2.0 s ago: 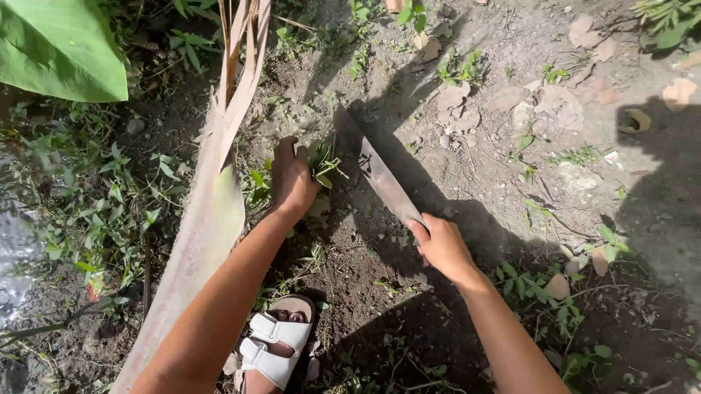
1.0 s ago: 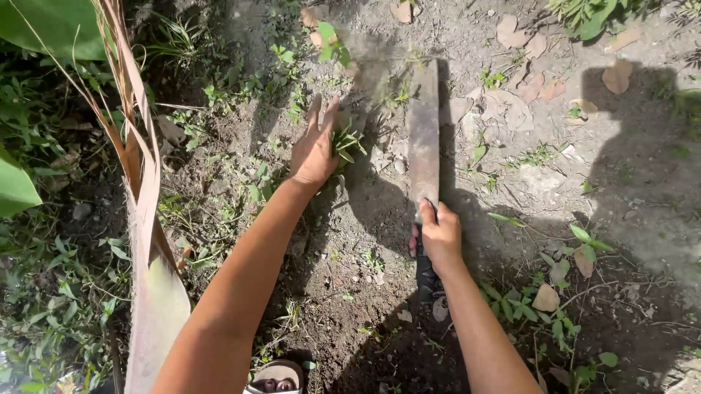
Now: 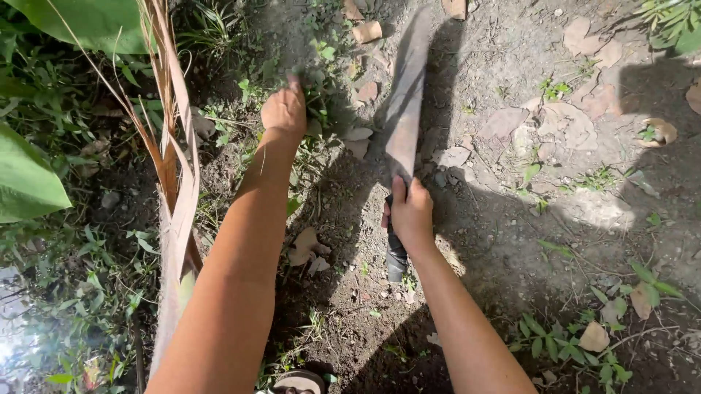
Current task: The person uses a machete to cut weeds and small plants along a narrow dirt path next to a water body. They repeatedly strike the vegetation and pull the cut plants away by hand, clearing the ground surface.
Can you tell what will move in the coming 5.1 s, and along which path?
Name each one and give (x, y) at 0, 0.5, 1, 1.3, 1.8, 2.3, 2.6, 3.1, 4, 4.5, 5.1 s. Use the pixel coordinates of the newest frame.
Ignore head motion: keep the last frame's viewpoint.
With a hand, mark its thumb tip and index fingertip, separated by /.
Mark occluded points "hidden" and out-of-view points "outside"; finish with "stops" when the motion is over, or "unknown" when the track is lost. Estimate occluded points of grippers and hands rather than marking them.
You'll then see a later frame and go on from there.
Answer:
machete with black handle: (404, 118) (322, 149) (312, 138) (363, 156) outside outside outside outside outside outside outside
bunch of cut green weeds: (311, 104) (273, 141) (260, 155) (276, 155) (315, 173) (323, 170) (329, 187) (339, 147) stops
left hand: (293, 105)/(287, 78) (256, 121)/(241, 98) (252, 135)/(229, 118) (268, 140)/(249, 122) (342, 185)/(298, 156) (344, 198)/(314, 175) (332, 163)/(333, 157) (363, 33)/(348, 11) outside outside outside
right hand: (397, 181)/(390, 200) (350, 181)/(354, 199) (326, 193)/(331, 209) (399, 209)/(403, 221) outside outside outside outside outside (416, 19)/outside (408, 17)/outside

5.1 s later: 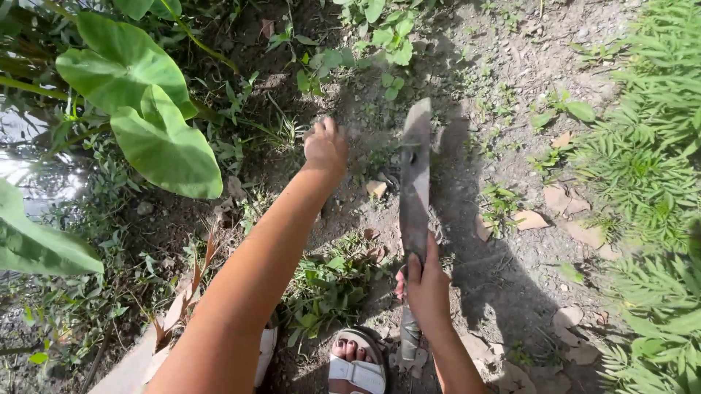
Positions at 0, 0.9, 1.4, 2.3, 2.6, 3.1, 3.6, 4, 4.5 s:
machete with black handle: (415, 197) (455, 102) (342, 136) (375, 117) (392, 68) (348, 68) (427, 70) (423, 190) (521, 196)
left hand: (337, 158)/(334, 130) (341, 62)/(384, 48) (285, 112)/(281, 110) (311, 128)/(299, 115) (306, 65)/(317, 45) (289, 55)/(308, 35) (288, 46)/(307, 30) (324, 77)/(297, 94) outside
right hand: (413, 255)/(428, 229) (435, 160)/(451, 139) (357, 181)/(366, 168) (385, 173)/(392, 159) (403, 104)/(420, 84) (375, 109)/(377, 88) (409, 130)/(415, 115) (440, 241)/(443, 222) (531, 266)/(561, 231)

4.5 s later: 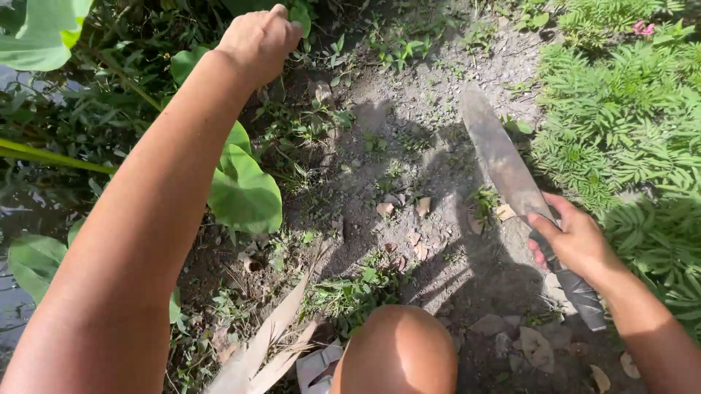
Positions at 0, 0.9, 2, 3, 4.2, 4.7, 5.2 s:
machete with black handle: (512, 175) (485, 51) (393, 63) (402, 27) (329, 55) (314, 10) (313, 96)
left hand: (265, 50)/(284, 42) (303, 70)/(286, 69) (356, 34)/(343, 24) (327, 78)/(313, 71) (270, 89)/(260, 78) (271, 96)/(260, 85) (271, 98)/(258, 85)
right hand: (531, 217)/(541, 193) (474, 78)/(479, 82) (423, 86)/(421, 92) (409, 59)/(409, 69) (357, 63)/(362, 65) (353, 35)/(357, 38) (347, 100)/(349, 107)

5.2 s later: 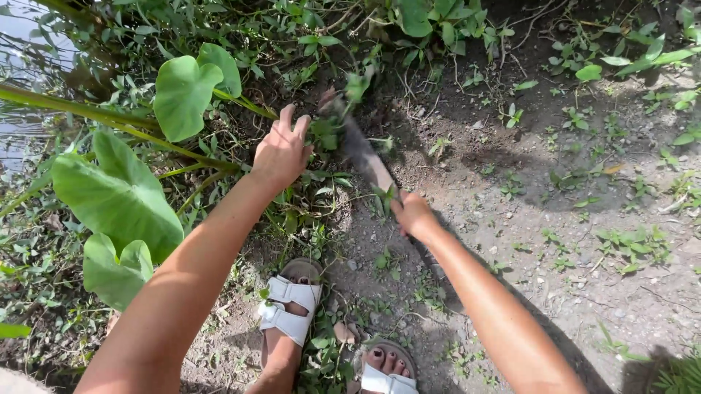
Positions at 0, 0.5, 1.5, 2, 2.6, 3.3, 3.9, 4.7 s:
machete with black handle: (370, 162) (396, 207) (574, 214) (652, 187) (598, 205) (666, 190) outside outside
left hand: (308, 149)/(303, 125) (326, 154)/(323, 128) (374, 165)/(356, 158) (360, 176)/(344, 164) (384, 158)/(378, 140) (493, 109)/(485, 103) (438, 115)/(430, 101) (515, 117)/(510, 104)
right hand: (399, 199)/(401, 200) (433, 247)/(436, 250) (571, 268)/(564, 276) (580, 235)/(568, 240) (588, 249)/(578, 258) (627, 237)/(646, 238) (668, 130)/(663, 135) (678, 93)/(665, 104)

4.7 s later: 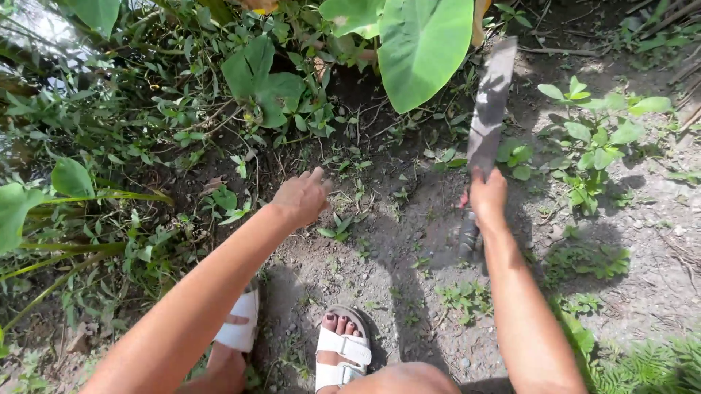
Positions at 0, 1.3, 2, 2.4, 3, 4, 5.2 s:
machete with black handle: (487, 123) (537, 281) outside (663, 179) (526, 194) (491, 183) (515, 100)
leafy weed sprigs: hidden hidden hidden hidden (474, 119) (416, 156) (342, 128)
left hand: (328, 204)/(329, 192) (366, 153)/(362, 159) (368, 169)/(380, 147) (492, 182)/(516, 153) (457, 164)/(453, 168) (389, 154)/(383, 160) (333, 130)/(331, 142)
right hand: (471, 175)/(467, 182) (511, 303)/(501, 306) (640, 235)/(638, 237) (602, 208)/(605, 216) (525, 238)/(519, 245) (491, 219)/(485, 227) (487, 144)/(490, 146)

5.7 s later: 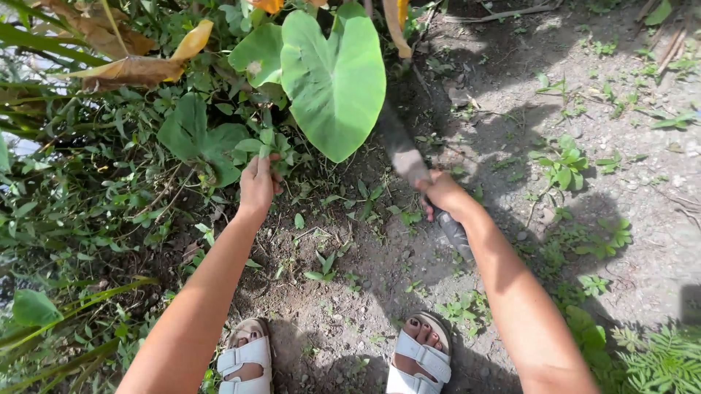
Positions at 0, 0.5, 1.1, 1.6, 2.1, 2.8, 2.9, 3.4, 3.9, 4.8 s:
machete with black handle: (405, 155) (648, 252) (553, 198) (519, 248) (551, 276) (602, 377) (559, 359) (556, 359) (493, 347) (509, 339)
left hand: (265, 160)/(277, 161) (376, 183)/(366, 168) (383, 195)/(373, 178) (437, 216)/(430, 192) (450, 221)/(440, 228) (463, 228)/(464, 230) (455, 220)/(447, 220) (463, 231)/(459, 223) (467, 240)/(468, 223) (454, 233)/(454, 222)
right hand: (425, 180)/(429, 179) (587, 283)/(575, 282) (553, 254)/(547, 262) (525, 301)/(516, 310) (548, 329)/(538, 341) outside (520, 385)/(506, 391) (512, 391)/(498, 389) (479, 388)/outside (510, 381)/(498, 391)

